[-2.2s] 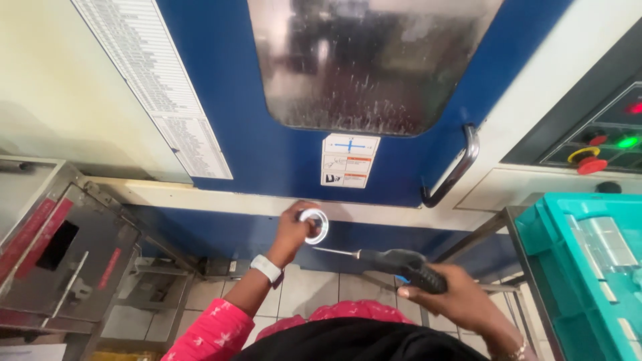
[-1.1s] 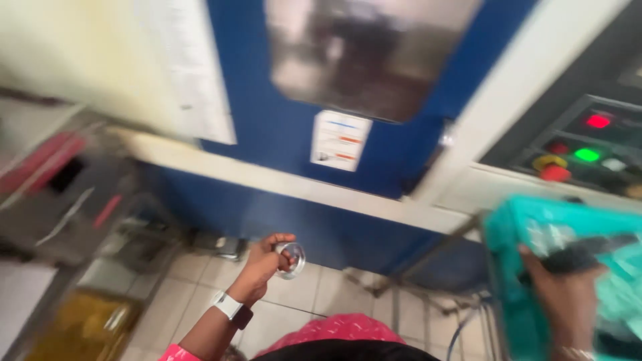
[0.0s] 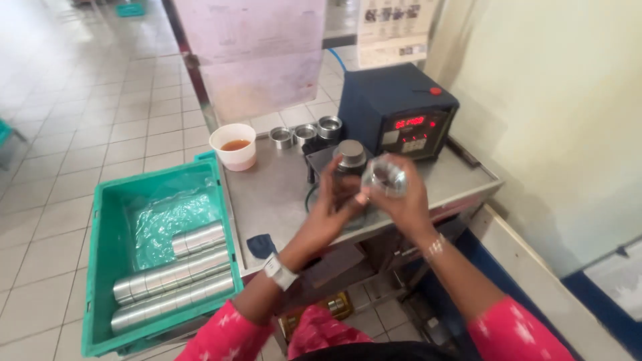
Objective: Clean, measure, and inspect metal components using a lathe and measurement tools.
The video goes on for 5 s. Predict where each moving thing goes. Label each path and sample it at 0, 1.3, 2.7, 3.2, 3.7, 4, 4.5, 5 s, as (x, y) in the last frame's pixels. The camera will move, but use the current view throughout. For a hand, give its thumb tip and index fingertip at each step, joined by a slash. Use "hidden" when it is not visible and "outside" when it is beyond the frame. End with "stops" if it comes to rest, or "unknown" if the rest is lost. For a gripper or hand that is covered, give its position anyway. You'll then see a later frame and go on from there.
shiny metal ring: (386, 178) (355, 147) (355, 149) (358, 149) (353, 132) (301, 140) (264, 188) (329, 225)
left hand: (359, 203)/(342, 164) (369, 167)/(341, 147) (367, 168)/(338, 147) (367, 168)/(340, 148) (368, 144)/(336, 122) (319, 150)/(289, 131) (278, 199)/(254, 179) (498, 247)/(501, 215)
right hand: (362, 195)/(381, 161) (355, 150)/(354, 141) (364, 137)/(361, 144) (364, 138)/(357, 138) (517, 109)/(504, 95) (471, 118)/(461, 110) (545, 206)/(540, 199) outside

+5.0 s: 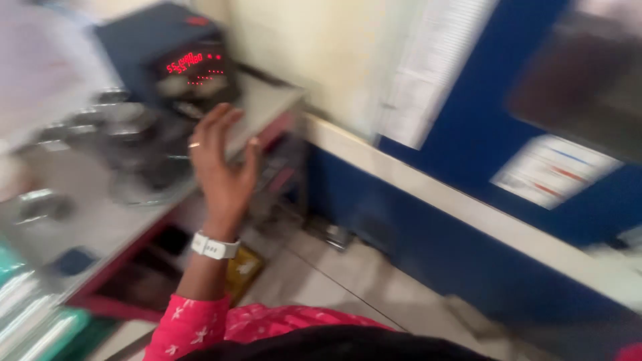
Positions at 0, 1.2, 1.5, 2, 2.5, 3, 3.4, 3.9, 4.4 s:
black air blow gun with blue hose: hidden outside outside outside (554, 138) (451, 100) (420, 93) (526, 133) (565, 145)
shiny metal ring: hidden hidden outside outside outside (618, 227) (545, 184) (534, 155) hidden
blue sliding lathe door with window: (557, 105) (557, 105) (557, 105) (564, 131) (494, 101) (393, 29) (420, 5) outside outside
left hand: (254, 146)/(236, 117) outside outside outside (576, 181)/(559, 170) (472, 127)/(449, 116) (443, 114)/(421, 105) (557, 141)/(532, 139) (556, 148)/(547, 139)
right hand: (488, 170)/(485, 165) outside outside outside outside (603, 232)/(614, 222) (527, 188)/(549, 170) (511, 172)/(514, 154) (555, 150)/(545, 154)

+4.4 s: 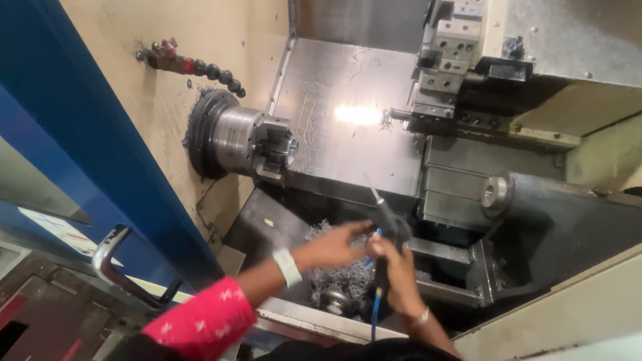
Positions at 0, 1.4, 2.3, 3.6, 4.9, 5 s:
black air blow gun with blue hose: (390, 229) (397, 276) (382, 278) (339, 165) (335, 168) (335, 177)
shiny metal ring: (291, 147) (293, 148) (308, 219) (245, 253) (264, 255) (269, 255)
left hand: (373, 248)/(370, 227) (297, 170)/(291, 170) (309, 215)/(312, 210) (256, 234)/(261, 230) (277, 239)/(282, 235) (287, 243)/(290, 236)
right hand: (381, 239)/(376, 241) (388, 291)/(384, 293) (369, 296)/(381, 300) (327, 181)/(336, 193) (325, 181)/(334, 191) (324, 187)/(333, 197)

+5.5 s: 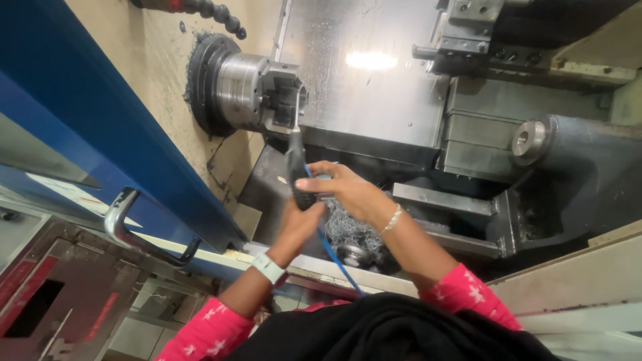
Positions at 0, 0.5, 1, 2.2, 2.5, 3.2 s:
black air blow gun with blue hose: (298, 170) (272, 228) (68, 193) (39, 186) (45, 189) (72, 195)
shiny metal ring: hidden (330, 167) (312, 107) (301, 103) stops
shiny metal ring: (256, 206) (217, 200) (165, 191) (156, 196) (157, 198) (167, 196)
left hand: (324, 206)/(318, 201) (283, 264)/(275, 257) (159, 244)/(160, 215) (133, 242)/(139, 193) (135, 245)/(140, 201) (150, 241)/(155, 194)
right hand: (306, 180)/(308, 170) (329, 155)/(328, 139) (312, 103)/(309, 108) (300, 109)/(303, 107) stops

